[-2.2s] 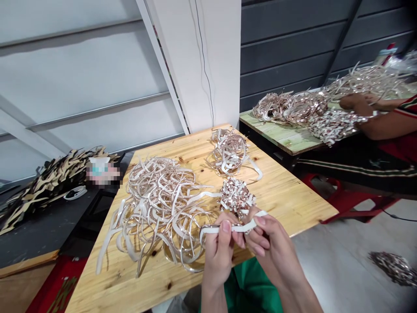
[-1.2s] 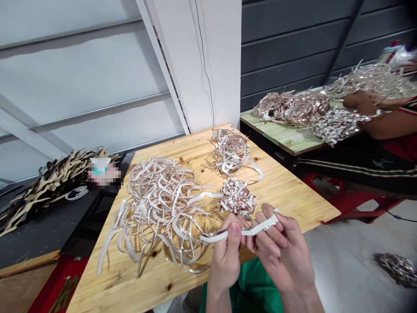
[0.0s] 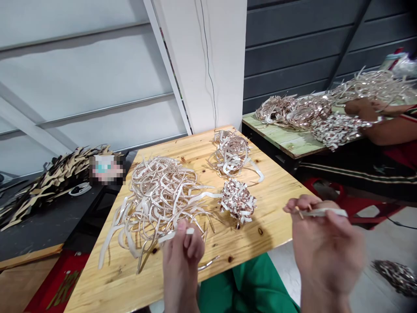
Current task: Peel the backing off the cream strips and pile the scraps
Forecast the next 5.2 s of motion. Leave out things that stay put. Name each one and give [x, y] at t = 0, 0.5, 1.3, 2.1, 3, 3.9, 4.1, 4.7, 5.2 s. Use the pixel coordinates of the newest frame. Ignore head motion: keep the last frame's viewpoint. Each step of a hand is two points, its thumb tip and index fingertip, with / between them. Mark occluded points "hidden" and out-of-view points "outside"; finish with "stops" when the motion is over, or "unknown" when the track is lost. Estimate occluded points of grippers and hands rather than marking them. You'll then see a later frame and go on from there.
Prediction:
peeled white backing scrap: [324, 212] [246, 200] hidden hidden hidden hidden hidden hidden hidden
cream strip with metallic face: [259, 172] [259, 172] [273, 167] [226, 221] [216, 237] [203, 236] [193, 235] [223, 214] [222, 233]
left hand: [189, 219]/[186, 248] [175, 203]/[180, 214] [235, 209]/[251, 232] [243, 214]/[249, 220] [232, 213]/[233, 216] [229, 219]/[238, 222] [224, 216]/[230, 220] [242, 243]/[244, 258] [233, 253]/[244, 276]
right hand: [316, 204]/[309, 214] [245, 204]/[250, 213] [291, 178]/[284, 180] [263, 213]/[253, 216] [243, 210]/[240, 218] [240, 221]/[240, 230] [239, 221]/[238, 227] [236, 247]/[248, 258] [266, 257]/[266, 269]

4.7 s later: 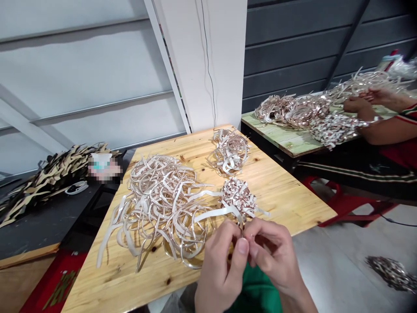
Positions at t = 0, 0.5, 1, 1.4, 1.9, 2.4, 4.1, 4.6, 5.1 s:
cream strip with metallic face: [225, 211] [224, 231] [238, 243] [230, 235] [241, 234] [240, 239] [215, 255] [211, 242] [218, 227]
left hand: [244, 240]/[245, 255] [235, 250]/[245, 273] [223, 241]/[237, 264] [239, 231]/[247, 252] [232, 219]/[236, 248] [230, 226]/[245, 247] [232, 244]/[244, 246] [227, 223]/[235, 240] [220, 216]/[231, 240]
right hand: [238, 244]/[249, 255] [268, 253]/[267, 266] [248, 229]/[246, 242] [249, 232]/[254, 257] [264, 222]/[268, 250] [282, 222]/[285, 253] [238, 240]/[239, 244] [237, 224]/[241, 242] [246, 215]/[246, 235]

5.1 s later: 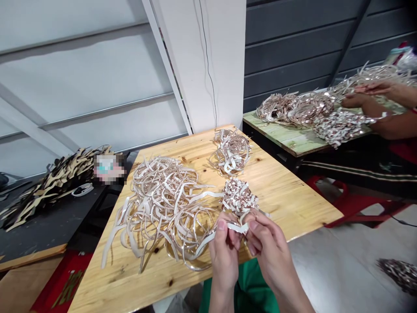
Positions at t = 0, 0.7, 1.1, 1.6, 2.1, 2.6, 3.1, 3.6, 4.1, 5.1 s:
cream strip with metallic face: [218, 229] [219, 232] [213, 235] [220, 232] [232, 233] [234, 238] [230, 241] [220, 235] [214, 235] [183, 237]
peeled white backing scrap: hidden hidden hidden hidden [269, 228] [268, 236] [282, 225] [271, 215] [262, 220] [244, 228]
left hand: [221, 218]/[232, 242] [205, 226]/[223, 236] [228, 223]/[238, 236] [228, 221]/[238, 239] [230, 223]/[241, 239] [251, 228]/[258, 243] [246, 224]/[258, 244] [227, 221]/[240, 242] [225, 226]/[233, 248] [185, 225]/[201, 252]
right hand: [247, 216]/[247, 237] [232, 224]/[238, 239] [235, 228]/[242, 248] [250, 215]/[251, 239] [269, 214]/[274, 241] [268, 222]/[270, 249] [284, 209]/[291, 237] [278, 207]/[276, 226] [245, 222]/[246, 243] [243, 231]/[244, 248]

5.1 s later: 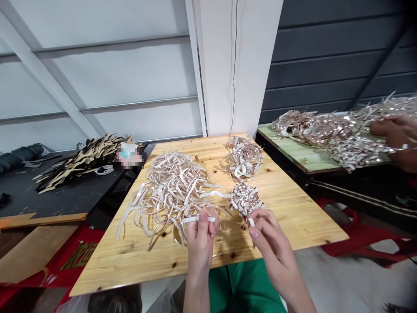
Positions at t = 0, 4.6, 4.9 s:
right hand: [250, 225]/[249, 240] [255, 154]/[262, 145] [251, 152]/[263, 146]

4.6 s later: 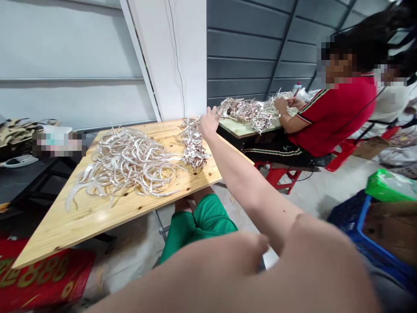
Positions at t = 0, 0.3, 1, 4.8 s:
right hand: [199, 122]/[203, 115] [194, 119]/[203, 115] [213, 135]/[217, 133] [174, 150]/[172, 155]

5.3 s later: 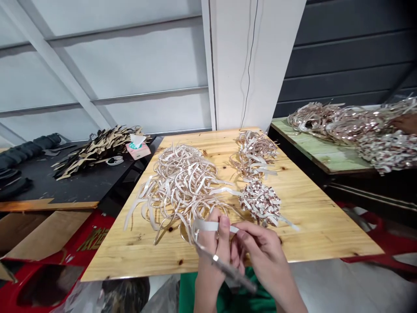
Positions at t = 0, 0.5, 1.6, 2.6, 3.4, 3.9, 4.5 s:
cream strip with metallic face: [199, 231] [207, 246] [229, 257] [225, 263] [229, 262] [230, 260] [237, 266]
right hand: [233, 227]/[224, 242] [237, 224]/[232, 240] [245, 224]/[244, 236] [247, 219]/[240, 228] [247, 217]/[242, 223] [245, 216]/[242, 220] [245, 219]/[251, 230]

